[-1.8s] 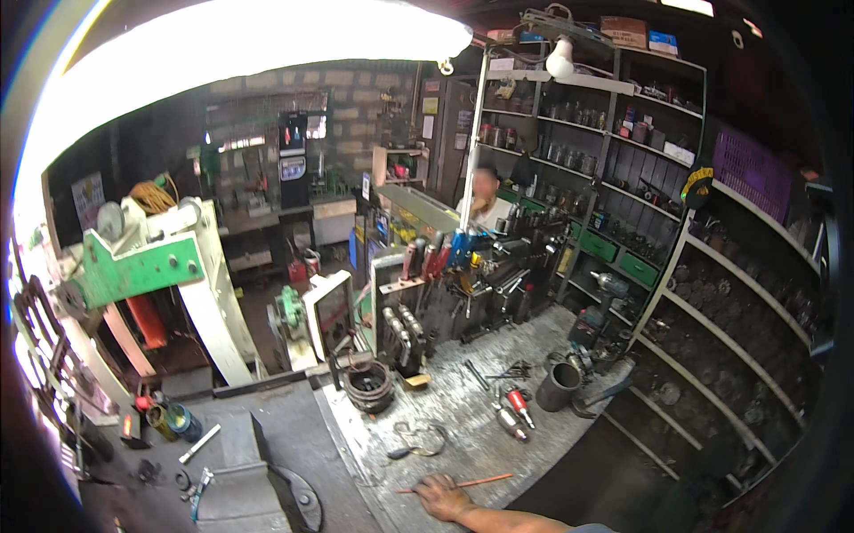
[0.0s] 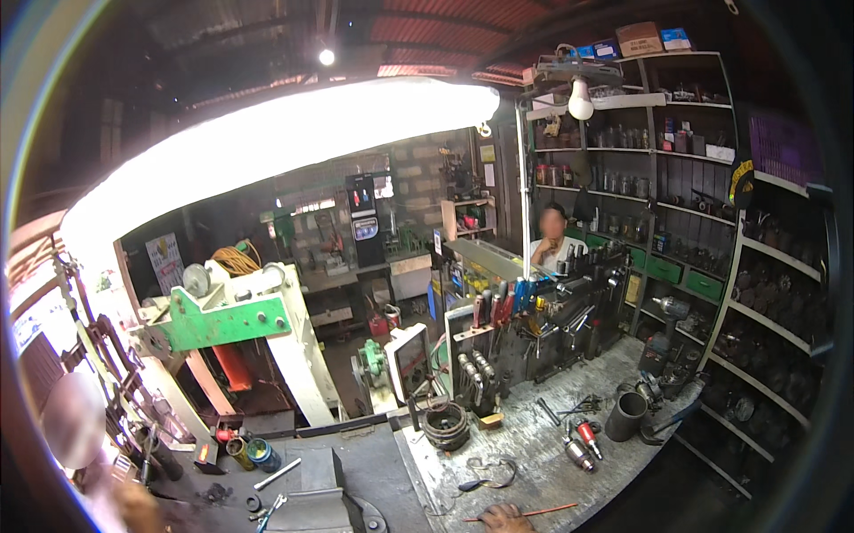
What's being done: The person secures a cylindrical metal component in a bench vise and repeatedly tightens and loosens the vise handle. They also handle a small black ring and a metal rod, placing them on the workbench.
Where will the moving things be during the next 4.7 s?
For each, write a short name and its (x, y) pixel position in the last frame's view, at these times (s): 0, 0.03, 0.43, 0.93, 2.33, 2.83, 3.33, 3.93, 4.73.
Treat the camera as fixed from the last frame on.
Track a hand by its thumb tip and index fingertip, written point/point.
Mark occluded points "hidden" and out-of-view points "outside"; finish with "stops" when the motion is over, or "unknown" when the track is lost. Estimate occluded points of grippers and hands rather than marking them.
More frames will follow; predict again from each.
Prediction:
left hand: outside outside (252, 449)/(251, 436) outside outside outside outside outside outside
right hand: (486, 525)/(481, 514) (485, 525)/(481, 513) (486, 520)/(485, 509) (488, 521)/(484, 514) outside/(468, 521) (484, 529)/(479, 520) (408, 526)/outside outside outside

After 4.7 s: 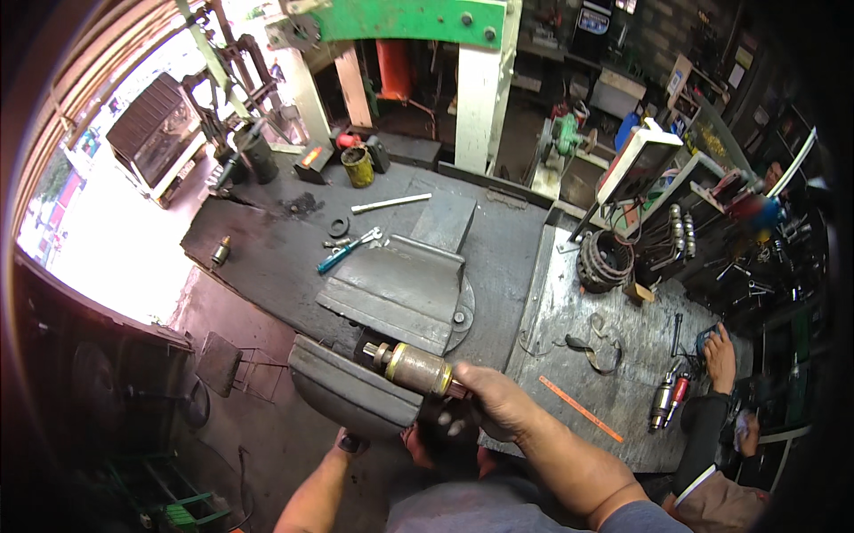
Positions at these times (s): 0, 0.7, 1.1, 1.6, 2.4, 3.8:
cylindrical metal motor armature: (418, 369) (406, 350) (407, 350) (418, 351) (417, 344) (417, 343)
metal vise handle bar: (348, 441) (267, 431) (339, 420) (355, 415) (279, 410) (312, 454)
gray sliding vise jaw: (352, 388) outside (351, 405) (356, 376) (351, 432) (352, 439)
left hand: (373, 413)/(370, 410) (269, 458)/(288, 437) (302, 439)/(308, 436) (367, 407)/(379, 403) (336, 423)/(330, 416) (331, 453)/(312, 443)
right hand: (458, 361)/(430, 385) (428, 365)/(429, 381) (421, 381)/(425, 362) (426, 382)/(437, 358) (426, 374)/(433, 353) (430, 374)/(438, 357)

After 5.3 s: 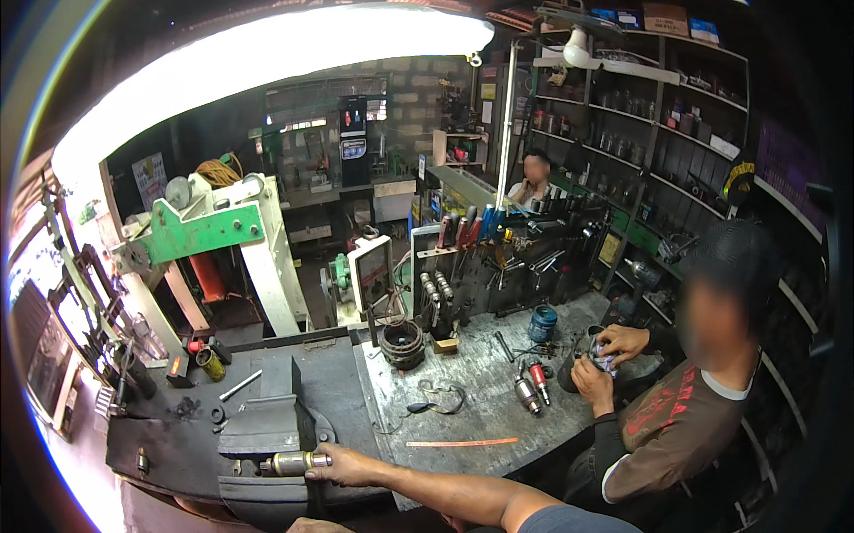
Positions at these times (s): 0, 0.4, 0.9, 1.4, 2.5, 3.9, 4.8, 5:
orange hacksaw blade: (463, 442) (463, 442) (463, 442) (463, 442) (463, 442) (472, 449) (419, 453) (416, 454)
left hand: outside outside outside outside/(336, 532) (319, 475)/(294, 451) (305, 466)/(292, 454) (305, 466)/(289, 454) (300, 465)/(285, 456)
right hand: (305, 473)/(315, 459) (307, 472)/(318, 458) (303, 473)/(314, 460) (303, 475)/(311, 461) (461, 474)/(405, 440) (430, 449)/(428, 449) (417, 455)/(420, 449) (411, 452)/(416, 448)

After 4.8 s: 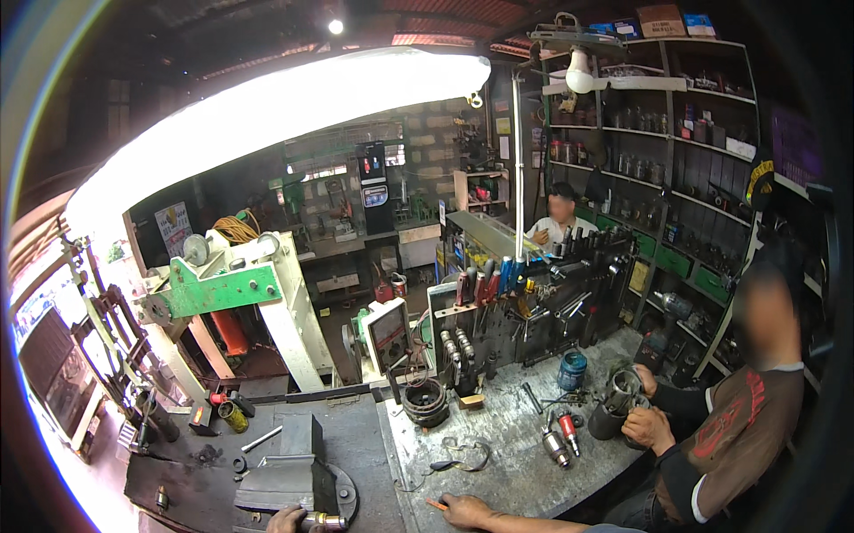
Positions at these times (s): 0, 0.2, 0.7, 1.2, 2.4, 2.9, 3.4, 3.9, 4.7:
orange hacksaw blade: (443, 508) (439, 508) (483, 523) hidden hidden (431, 530) (441, 520) hidden hidden
left hand: (319, 524)/(303, 512) (314, 523)/(299, 513) (307, 522)/(291, 515) (319, 524)/(302, 513) (261, 404)/(256, 401) (290, 420)/(283, 416) stops
right hand: (441, 510)/(444, 503) (433, 507)/(439, 503) (436, 504)/(436, 498) (426, 509)/(422, 496) (381, 529)/(369, 523) (370, 525)/(371, 526) (369, 522)/(379, 525) (354, 521)/(368, 520) (355, 521)/(368, 520)

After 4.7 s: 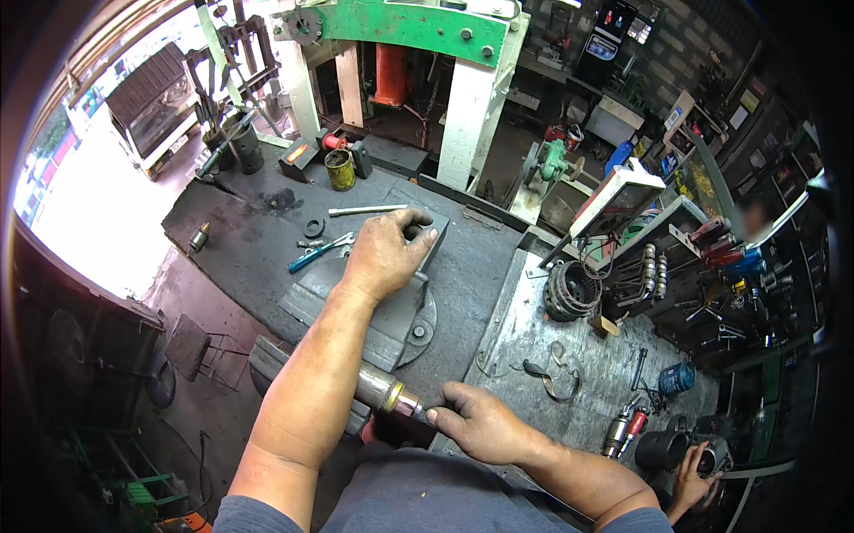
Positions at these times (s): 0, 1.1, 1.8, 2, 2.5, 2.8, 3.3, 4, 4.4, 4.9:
orange hacksaw blade: hidden (533, 493) (517, 473) (517, 472) hidden hidden hidden hidden hidden hidden

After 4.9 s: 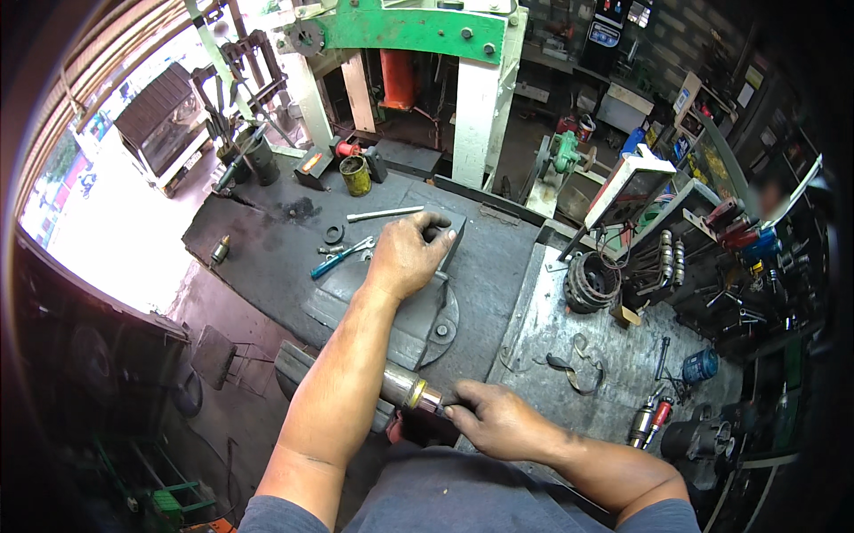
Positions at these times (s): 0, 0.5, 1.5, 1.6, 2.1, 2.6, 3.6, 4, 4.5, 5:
left hand: (451, 235)/(440, 224) (450, 233)/(439, 223) (448, 234)/(437, 227) (447, 228)/(437, 219) (447, 233)/(437, 222) (455, 237)/(443, 226) (446, 233)/(439, 224) (430, 229)/(428, 225) stops
right hand: (450, 412)/(463, 410) (452, 410)/(462, 408) (447, 410)/(456, 407) (449, 410)/(458, 407) (456, 407)/(468, 404) (452, 401)/(464, 394) (502, 421)/(500, 429) (511, 433)/(510, 421) (510, 432)/(509, 422) (504, 424)/(505, 412)

